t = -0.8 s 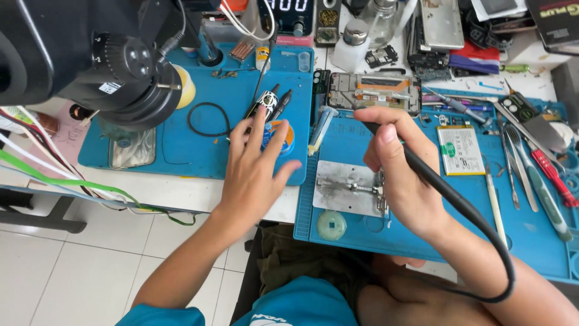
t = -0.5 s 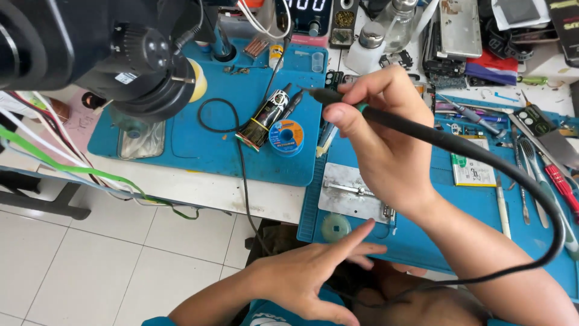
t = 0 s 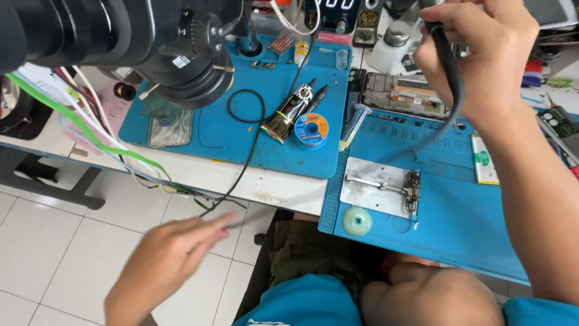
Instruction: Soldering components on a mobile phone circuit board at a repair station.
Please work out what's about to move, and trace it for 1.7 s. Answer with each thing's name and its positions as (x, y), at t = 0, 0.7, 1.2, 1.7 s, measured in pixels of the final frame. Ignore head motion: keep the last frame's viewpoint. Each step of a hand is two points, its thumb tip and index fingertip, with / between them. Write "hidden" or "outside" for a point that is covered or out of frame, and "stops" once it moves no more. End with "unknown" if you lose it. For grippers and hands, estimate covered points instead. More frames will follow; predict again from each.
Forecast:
soldering iron with black cord: (432, 18) (382, 6) (378, 3) (377, 0)
left hand: (223, 244)/(239, 215) (228, 223)/(232, 219) (262, 254)/(231, 236) (258, 241)/(261, 252)
right hand: (430, 27)/(427, 13) (385, 13)/(384, 4) (376, 13)/(376, 9) outside

